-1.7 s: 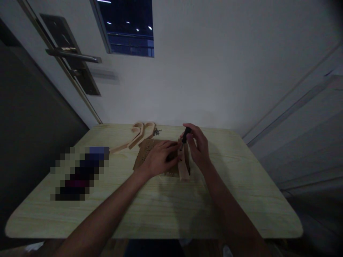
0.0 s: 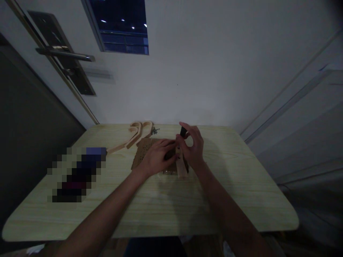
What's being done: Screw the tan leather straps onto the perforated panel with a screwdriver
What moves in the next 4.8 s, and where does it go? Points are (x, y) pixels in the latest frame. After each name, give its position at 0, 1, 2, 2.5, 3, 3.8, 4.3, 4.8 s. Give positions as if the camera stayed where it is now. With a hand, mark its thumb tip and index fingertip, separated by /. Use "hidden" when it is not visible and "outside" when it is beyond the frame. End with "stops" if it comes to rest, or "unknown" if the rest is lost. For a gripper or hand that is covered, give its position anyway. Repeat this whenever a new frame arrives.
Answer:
right hand: (179, 135)/(179, 124) (184, 136)/(181, 123) (180, 134)/(182, 125) (186, 132)/(183, 124) (187, 133)/(182, 123) (184, 133)/(181, 124) (187, 134)/(182, 124) (184, 135)/(181, 125)

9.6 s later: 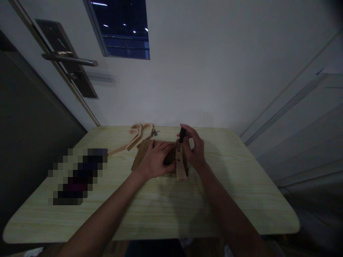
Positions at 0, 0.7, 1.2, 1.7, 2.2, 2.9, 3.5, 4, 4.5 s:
left hand: (175, 163)/(178, 149) (174, 165)/(178, 148) (176, 171)/(178, 149) (178, 172)/(178, 149) stops

